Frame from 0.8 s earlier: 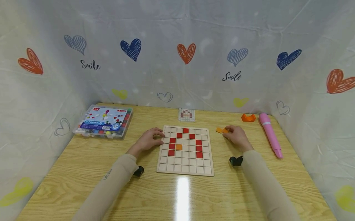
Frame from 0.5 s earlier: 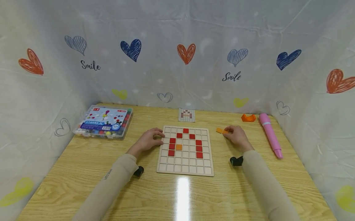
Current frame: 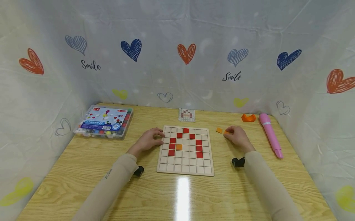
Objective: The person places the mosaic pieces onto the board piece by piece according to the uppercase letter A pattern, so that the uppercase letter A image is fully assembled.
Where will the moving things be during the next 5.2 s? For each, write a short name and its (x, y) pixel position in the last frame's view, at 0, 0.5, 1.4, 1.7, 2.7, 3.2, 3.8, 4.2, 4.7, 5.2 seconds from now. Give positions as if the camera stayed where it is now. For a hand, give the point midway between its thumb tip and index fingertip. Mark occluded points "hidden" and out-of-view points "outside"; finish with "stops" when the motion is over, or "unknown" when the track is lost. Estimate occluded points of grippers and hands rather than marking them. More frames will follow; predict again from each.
orange square mosaic tile: (226, 133) (224, 133) (197, 144) (191, 146) (186, 147) stops
right hand: (224, 133) (222, 132) (195, 145) (190, 146) (185, 148) (184, 148) (184, 148) (192, 143) (223, 131) (223, 130)

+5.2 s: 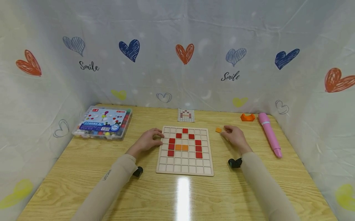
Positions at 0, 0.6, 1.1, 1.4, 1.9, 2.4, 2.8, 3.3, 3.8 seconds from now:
orange square mosaic tile: (219, 130) (217, 130) (216, 131) (215, 134) (203, 140) (196, 146) (194, 148) stops
right hand: (222, 130) (217, 131) (216, 132) (214, 134) (201, 141) (195, 146) (193, 149) stops

